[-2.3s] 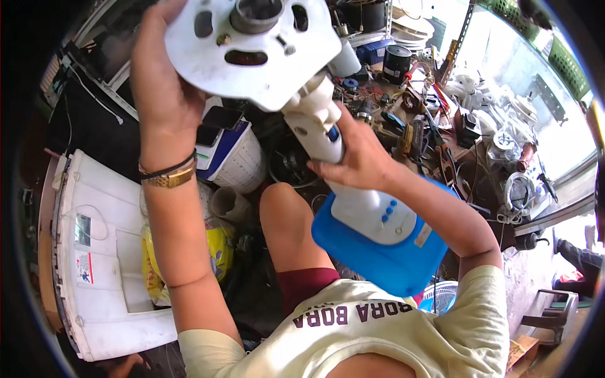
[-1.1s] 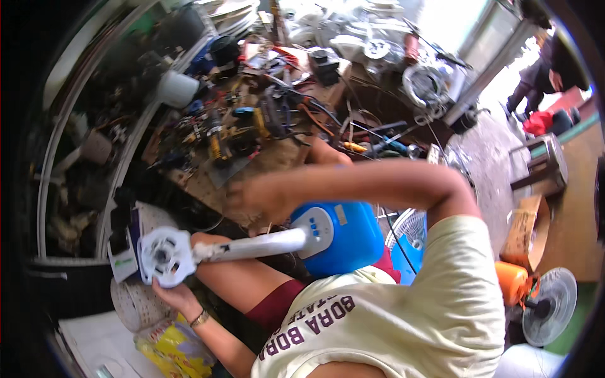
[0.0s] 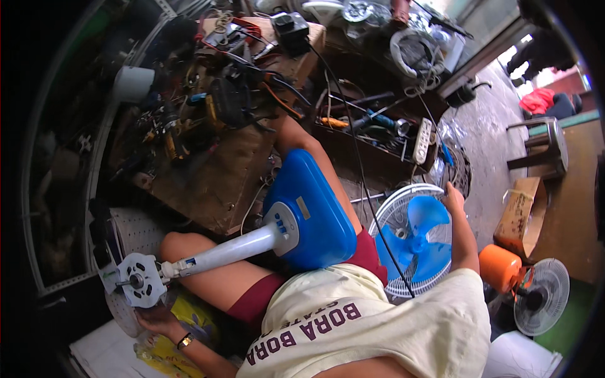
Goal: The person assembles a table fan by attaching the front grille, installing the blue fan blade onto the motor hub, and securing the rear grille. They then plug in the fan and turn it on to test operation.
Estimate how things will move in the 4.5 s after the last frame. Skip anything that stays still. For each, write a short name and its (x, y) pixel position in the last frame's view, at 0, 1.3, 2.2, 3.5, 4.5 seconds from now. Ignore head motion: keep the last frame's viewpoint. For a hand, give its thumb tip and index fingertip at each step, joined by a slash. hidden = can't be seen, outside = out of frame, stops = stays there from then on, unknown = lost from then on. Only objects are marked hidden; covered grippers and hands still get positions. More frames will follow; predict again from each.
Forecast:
white rear fan grille: (414, 248) (414, 248) (453, 254) (126, 156) (163, 252)
wire front fan grille: (416, 238) (196, 99) (160, 109) stops
blue fan blade: (416, 244) (269, 26) (186, 80) stops
white plastic grille lock nut: hidden (244, 125) (201, 116) hidden (199, 122)
left hand: (134, 312)/(132, 295) (193, 172)/(211, 141) (184, 137)/(193, 127) (99, 331)/(85, 296) (90, 356)/(86, 318)
right hand: (444, 195)/(447, 185) (521, 109)/(531, 102) (508, 152)/(507, 154) (128, 11)/(161, 6) (234, 256)/(226, 212)

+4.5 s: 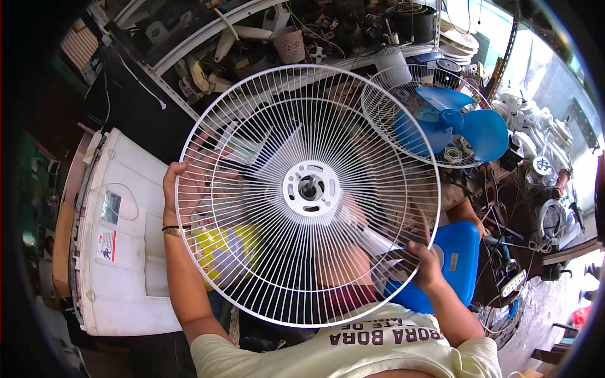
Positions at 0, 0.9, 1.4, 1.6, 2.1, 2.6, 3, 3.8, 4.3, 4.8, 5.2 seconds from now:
white rear fan grille: (311, 189) (306, 204) (307, 202) (309, 199) (302, 200) (299, 200) (304, 196) (317, 195) stops
white plastic grille lock nut: (454, 154) (454, 154) (454, 154) (454, 154) (454, 154) (454, 154) (452, 153) (309, 168) (317, 185) stops
left hand: (162, 157)/(199, 138) (179, 193)/(202, 171) (187, 202)/(201, 180) (188, 180)/(173, 148) (292, 216)/(293, 168) (291, 219)/(293, 169) (296, 214)/(297, 167) (303, 209)/(291, 182) (303, 210)/(300, 161) stops
right hand: (408, 247)/(417, 218) (406, 221)/(400, 207) (405, 218)/(407, 204) (409, 228)/(417, 205) (405, 216)/(412, 190) (459, 186)/(453, 175) (453, 164)/(455, 156) (317, 155)/(308, 155) (326, 176)/(320, 171) (338, 199)/(313, 171) (335, 196)/(312, 172)

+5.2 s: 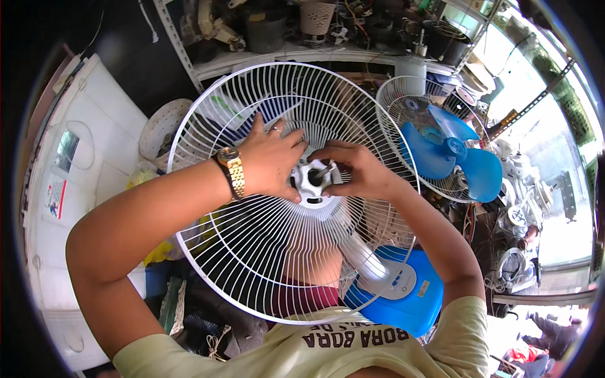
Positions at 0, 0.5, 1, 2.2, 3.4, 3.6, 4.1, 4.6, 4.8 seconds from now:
right hand: (331, 195)/(313, 161) (327, 197)/(317, 161) (327, 197)/(324, 161) (319, 205)/(312, 161) (331, 200)/(319, 147) (326, 203)/(310, 159) (307, 188)/(313, 163) (308, 196)/(323, 168) (321, 198)/(315, 164)

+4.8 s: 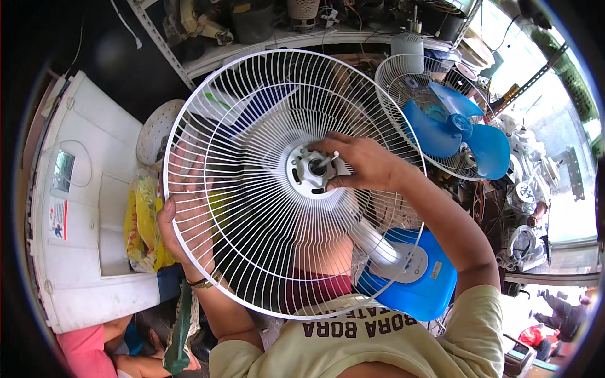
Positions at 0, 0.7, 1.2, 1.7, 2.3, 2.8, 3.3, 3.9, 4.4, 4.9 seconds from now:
white fan body with blue base: (373, 245) (374, 236) (364, 234) (426, 251) (379, 238) stops
white rear fan grille: (307, 174) (300, 176) (271, 174) (263, 159) (355, 178) stops
blue fan blade: (458, 127) (458, 127) (458, 127) (458, 127) (458, 127) (453, 123) (445, 120) (479, 38) (531, 107) (535, 221)
white plastic grille lock nut: (317, 167) (319, 167) (306, 167) (297, 166) (367, 178) stops
long blue-handled screwdriver: hidden hidden hidden (483, 304) (483, 304) (490, 301) (497, 297) (498, 270) stops
dark brown cloth: hidden hidden hidden (455, 333) (455, 333) (455, 333) (454, 328) (453, 323) (454, 335) (521, 321)
left hand: (164, 201)/(179, 157) (164, 199)/(181, 151) (163, 202)/(159, 185) (171, 177)/(169, 162) outside (461, 107)/(445, 93) (459, 124)/(434, 99) (483, 41)/(467, 37) (530, 101)/(528, 98) (540, 233)/(540, 210)
right hand: (326, 187)/(317, 152) (319, 191)/(309, 153) (299, 191)/(309, 162) (274, 179)/(288, 152) (499, 302)/(502, 299) (468, 300)/(470, 296) (482, 301)/(486, 296) (433, 321)/(442, 326) (468, 347)/(465, 348) (517, 303)/(526, 296)

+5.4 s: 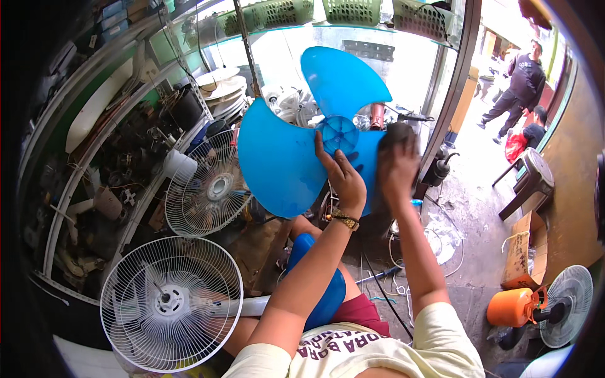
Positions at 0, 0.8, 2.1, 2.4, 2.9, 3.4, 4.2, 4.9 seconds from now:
blue fan blade: (337, 136) (301, 128) (330, 166) (323, 164) (258, 131) (267, 129) (312, 178) (297, 149)
dark brown cloth: (399, 156) (332, 193) (369, 139) (367, 157) (340, 183) (317, 182) (391, 141) (339, 183)
left hand: (334, 151)/(313, 135) (295, 158)/(304, 139) (311, 180)/(313, 175) (304, 172)/(303, 158) (266, 154)/(298, 143) (274, 165)/(291, 153) (295, 198)/(311, 185) (305, 169)/(315, 154)
right hand: (378, 156)/(388, 141) (319, 180)/(325, 156) (347, 118)/(350, 119) (355, 112)/(357, 112) (309, 214)/(308, 200) (284, 182)/(292, 171) (409, 105)/(400, 100) (333, 168)/(333, 160)

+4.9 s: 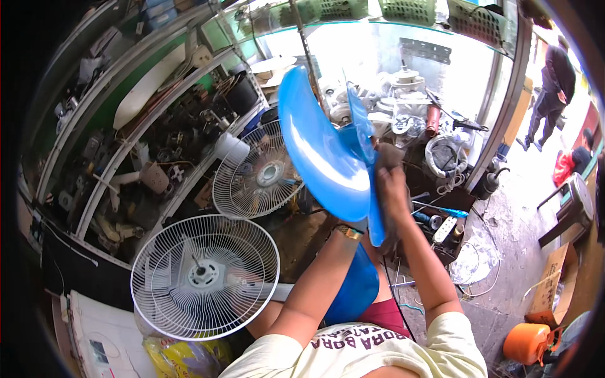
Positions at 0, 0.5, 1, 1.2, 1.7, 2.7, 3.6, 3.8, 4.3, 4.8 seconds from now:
white fan body with blue base: (281, 292) (281, 292) (281, 292) (281, 292) (281, 292) (231, 320) (232, 334) (229, 313) (227, 292) (232, 283)
white rear fan grille: (203, 274) (203, 274) (203, 274) (203, 274) (203, 274) (197, 285) (189, 297) (183, 296) (183, 282) (192, 280)
blue fan blade: (352, 146) (380, 83) (250, 71) (238, 100) (178, 162) (203, 240) (199, 271) stops
dark brown cloth: (389, 184) (393, 212) (481, 234) (430, 281) hidden hidden hidden hidden hidden hidden
left hand: (358, 167)/(369, 152) (389, 98)/(351, 68) (236, 75)/(288, 58) (233, 94)/(272, 86) (179, 167)/(215, 171) (133, 284)/(126, 264) (138, 288)/(130, 268) (138, 299)/(133, 279) (144, 287)/(142, 273) (151, 292)/(149, 279)
right hand: (385, 169)/(387, 160) (414, 160)/(402, 156) (519, 210)/(520, 193) (404, 155)/(404, 113) (210, 149)/(220, 117) (198, 234)/(201, 210) (204, 274)/(210, 243) (205, 210)/(218, 211) (300, 169)/(303, 158) (307, 168)/(300, 158)

